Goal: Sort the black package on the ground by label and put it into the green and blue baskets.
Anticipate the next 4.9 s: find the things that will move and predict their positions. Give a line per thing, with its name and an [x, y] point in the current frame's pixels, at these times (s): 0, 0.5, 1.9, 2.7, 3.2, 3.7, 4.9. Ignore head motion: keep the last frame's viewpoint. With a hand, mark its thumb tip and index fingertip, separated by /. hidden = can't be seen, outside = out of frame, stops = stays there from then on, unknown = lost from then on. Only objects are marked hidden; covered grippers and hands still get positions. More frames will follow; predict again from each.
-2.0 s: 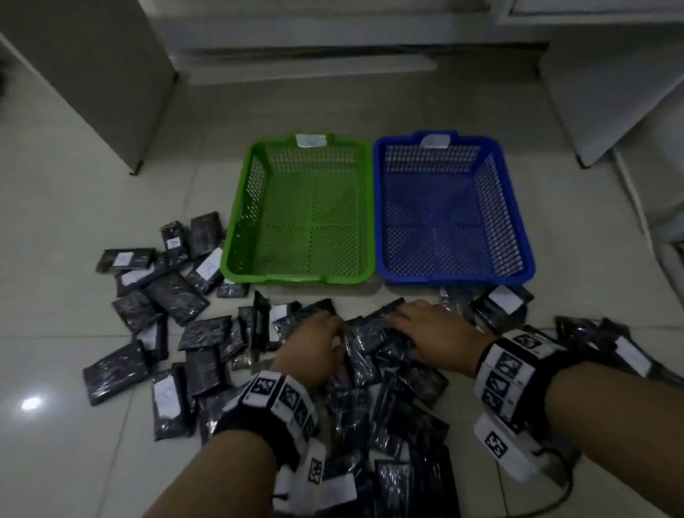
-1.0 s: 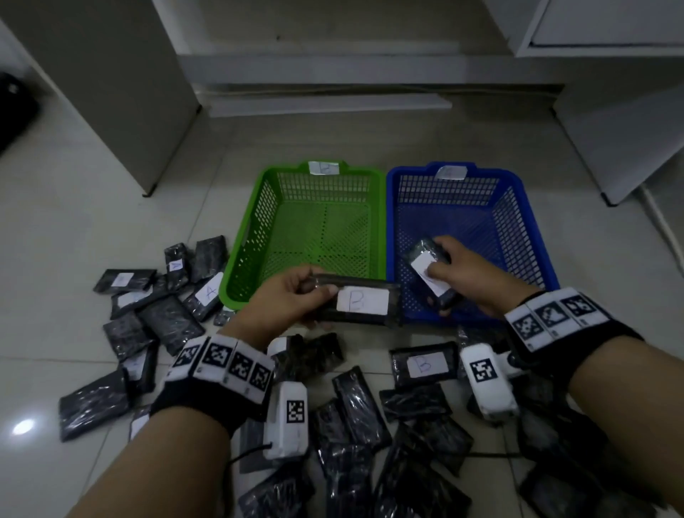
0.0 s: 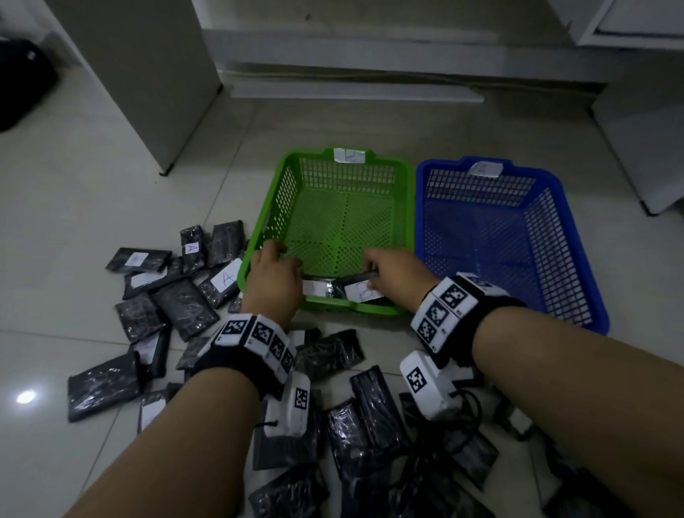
black package labeled A: [333, 352] [334, 355] [274, 251] [294, 266] [318, 261] [466, 294] hidden
black package labeled B: [469, 372] [469, 372] [364, 266] [351, 292] [360, 292] stops
black package labeled B: hidden hidden hidden [444, 367] [444, 367] [444, 367] [458, 326]
black package with red B label: hidden hidden hidden hidden hidden [461, 409] [443, 409]
left hand: [293, 271]/[297, 266] [327, 379]/[328, 338] [247, 266]/[229, 253] [271, 279]/[262, 268] [293, 264]/[282, 250] [446, 286]/[442, 261] [436, 436]/[426, 393]
right hand: [370, 282]/[367, 272] [375, 319]/[361, 320] [383, 273]/[378, 252] [360, 298]/[360, 281] [411, 256]/[400, 254] [511, 339]/[501, 337] [474, 328]/[468, 305]

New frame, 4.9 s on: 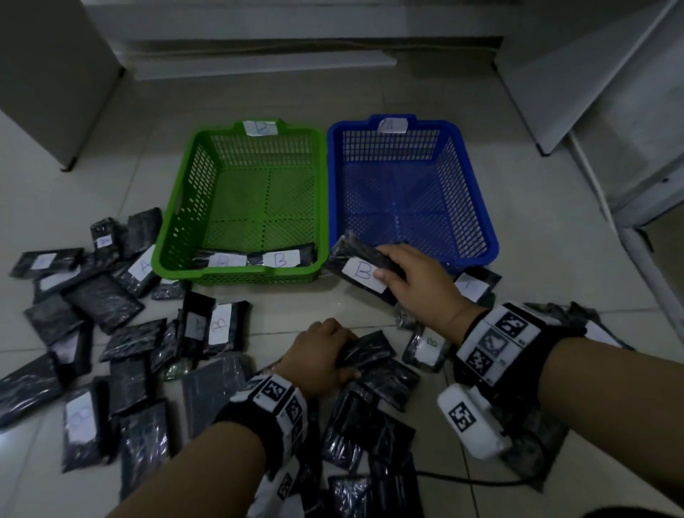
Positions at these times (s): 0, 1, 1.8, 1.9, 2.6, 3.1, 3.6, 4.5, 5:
black package labeled B: [363, 271] [271, 257] [267, 257] [267, 257] [267, 257] hidden hidden hidden hidden
black package with red B label: [366, 350] [199, 248] [217, 256] stops
black package labeled A: [195, 324] [195, 324] [195, 324] [195, 324] [188, 306] [163, 246] [282, 225] [402, 251] [391, 249]
black package labeled B: [226, 325] [226, 325] [221, 325] [226, 330] [243, 323] [221, 249] [278, 257] stops
shiny square package labeled B: hidden hidden [412, 292] [412, 292] [412, 292] [412, 292] [412, 292] [412, 292] [421, 312]
small black package labeled B: [427, 347] [427, 347] [427, 347] [427, 347] [427, 347] [427, 347] [427, 347] [427, 347] [461, 316]
left hand: [360, 375]/[353, 341] [182, 259]/[168, 246] [154, 286]/[155, 271] [172, 316]/[159, 306] [155, 315]/[156, 311] [125, 258]/[111, 255] [234, 224]/[227, 213] [396, 263]/[399, 258] [407, 322]/[418, 301]
right hand: [376, 271]/[372, 252] [288, 239]/[272, 230] [237, 306]/[220, 309] [243, 321]/[207, 312] [242, 349]/[229, 307] [223, 243]/[222, 232] [347, 226]/[334, 226] [448, 313]/[447, 304] [462, 323]/[461, 313]

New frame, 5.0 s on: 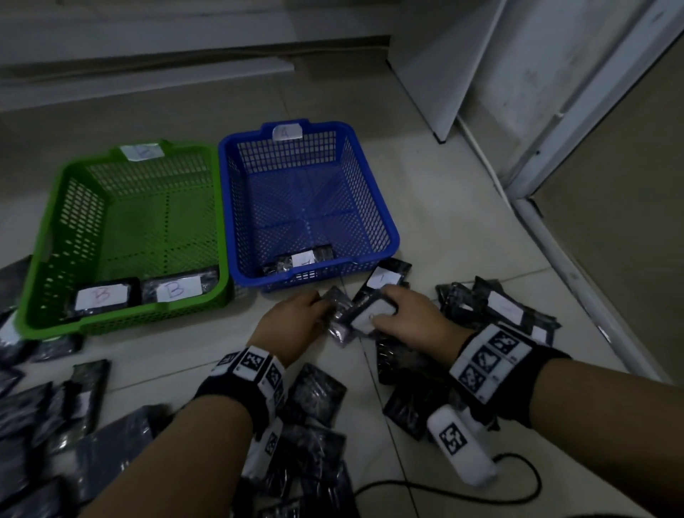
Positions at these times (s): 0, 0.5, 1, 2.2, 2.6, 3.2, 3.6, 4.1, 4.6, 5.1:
shiny square package labeled B: [338, 315] [331, 325] [227, 288] [61, 260] [102, 292] [89, 295] stops
small black package labeled B: [370, 312] [354, 266] [299, 248] [153, 263] [160, 282] stops
wide black package labeled B: [115, 449] [115, 449] [115, 449] [115, 449] [115, 449] [136, 444] [92, 417] [115, 302] [104, 222] [174, 235]
narrow black package labeled B: [198, 420] [198, 420] [198, 420] [198, 420] [198, 420] [196, 421] [165, 342] [201, 266] [205, 231] [213, 226]
left hand: [323, 328]/[332, 304] [318, 339]/[318, 325] [210, 300]/[207, 283] [33, 275]/[5, 240] [71, 298]/[72, 273] [158, 484]/[137, 400] [87, 406]/[109, 390] [84, 305]/[117, 298] [83, 223]/[48, 197] [155, 239]/[135, 214]
right hand: [371, 320]/[371, 309] [366, 264]/[356, 252] [315, 247]/[304, 238] [159, 255]/[150, 239] [167, 271]/[162, 253] [195, 440]/[186, 400] [166, 360]/[155, 340] [197, 268]/[192, 241] [206, 225]/[197, 211] [213, 217]/[207, 206]

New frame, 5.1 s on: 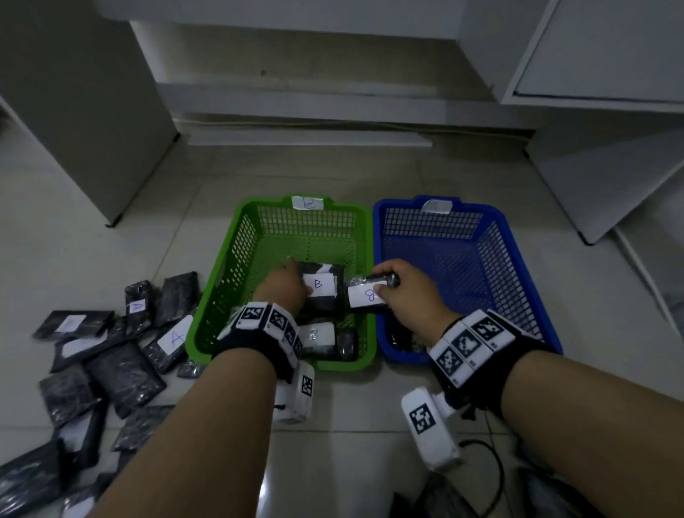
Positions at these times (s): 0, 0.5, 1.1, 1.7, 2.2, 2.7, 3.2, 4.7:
narrow black package labeled B: [370, 292] [320, 291] stops
small glossy black labeled package: hidden hidden [164, 449] [145, 435] [144, 397] [230, 323] [258, 336] hidden
slim dark package labeled B: [200, 457] [200, 457] [200, 457] [223, 474] [234, 392] [307, 341] [306, 347] hidden
black package labeled B: [123, 516] [123, 516] [123, 516] [123, 516] [123, 516] [123, 516] hidden [201, 378]
tiny square package labeled B: hidden hidden [205, 427] [244, 413] [244, 413] [244, 413] [244, 413] [289, 338]
left hand: [306, 287]/[292, 259] [218, 307]/[234, 293] [185, 472]/[170, 415] [167, 425]/[145, 412] [156, 394]/[152, 371] [217, 317]/[222, 296] [235, 341]/[253, 313] [189, 388]/[193, 367]
right hand: [377, 285]/[372, 272] [340, 287]/[332, 274] [228, 406]/[202, 399] [254, 444]/[245, 436] [276, 379]/[269, 363] [334, 352]/[336, 341] [332, 352]/[322, 350] [283, 342]/[269, 328]

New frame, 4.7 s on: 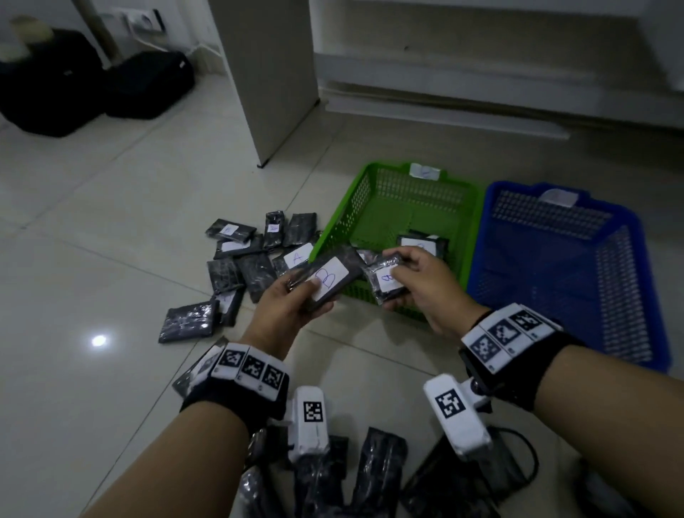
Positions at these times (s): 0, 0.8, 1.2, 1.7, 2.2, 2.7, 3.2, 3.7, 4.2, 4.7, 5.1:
black package labeled B: [326, 278] [370, 231] [367, 242] [353, 245] [353, 245] hidden hidden hidden hidden hidden hidden
tiny square package labeled B: [387, 278] [425, 233] [397, 231] [376, 251] stops
thick black package labeled B: [201, 366] [201, 366] [201, 366] [201, 366] [201, 366] [205, 354] [234, 267] [323, 255] [404, 246] [431, 257] [427, 264]
black package labeled A: hidden hidden hidden hidden [254, 417] [250, 415] [308, 267] [412, 273] [489, 263] [525, 294] [498, 290]
left hand: [315, 283]/[318, 271] [352, 219]/[360, 207] [354, 229]/[363, 223] [322, 237]/[334, 227] [241, 280]/[257, 268] [220, 376]/[216, 336] [250, 288]/[245, 247] [327, 282]/[322, 242] [389, 265]/[398, 233] [422, 276]/[426, 255] [491, 329]/[501, 324]
right hand: [388, 271]/[380, 258] [431, 222]/[433, 214] [404, 225]/[405, 215] [386, 234]/[382, 225] [321, 266]/[308, 260] [248, 395]/[264, 362] [315, 269]/[312, 255] [416, 284]/[425, 260] [503, 267]/[508, 253] [561, 292]/[557, 277] [581, 318]/[568, 302]

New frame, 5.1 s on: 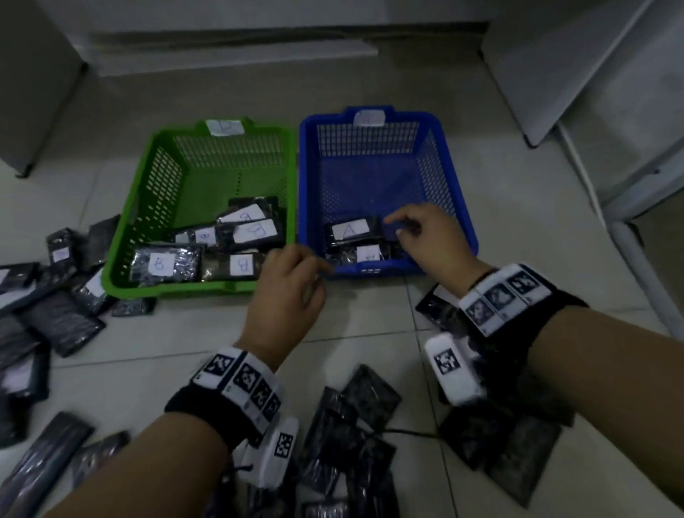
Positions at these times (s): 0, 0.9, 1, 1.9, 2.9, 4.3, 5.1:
small square package labeled B: [371, 396] [394, 331] [375, 284] [326, 229] [181, 211] [171, 229] [171, 229]
wide black package labeled A: hidden [461, 399] [454, 344] [409, 226] [337, 234] [339, 247] [339, 247]
black package labeled A: hidden hidden hidden hidden [268, 433] [273, 433] [231, 228]
long black package labeled B: hidden hidden hidden hidden [334, 410] [314, 375] [352, 208]
left hand: [321, 281]/[328, 272] [396, 352]/[389, 330] [389, 297]/[369, 283] [344, 256]/[323, 198] [191, 222]/[168, 193] [265, 435]/[264, 410] [237, 263]/[218, 227]
right hand: [403, 234]/[389, 222] [450, 409]/[450, 379] [436, 351]/[457, 330] [428, 241]/[430, 215] [357, 222]/[342, 220] [348, 360]/[338, 356] [385, 223]/[387, 202]

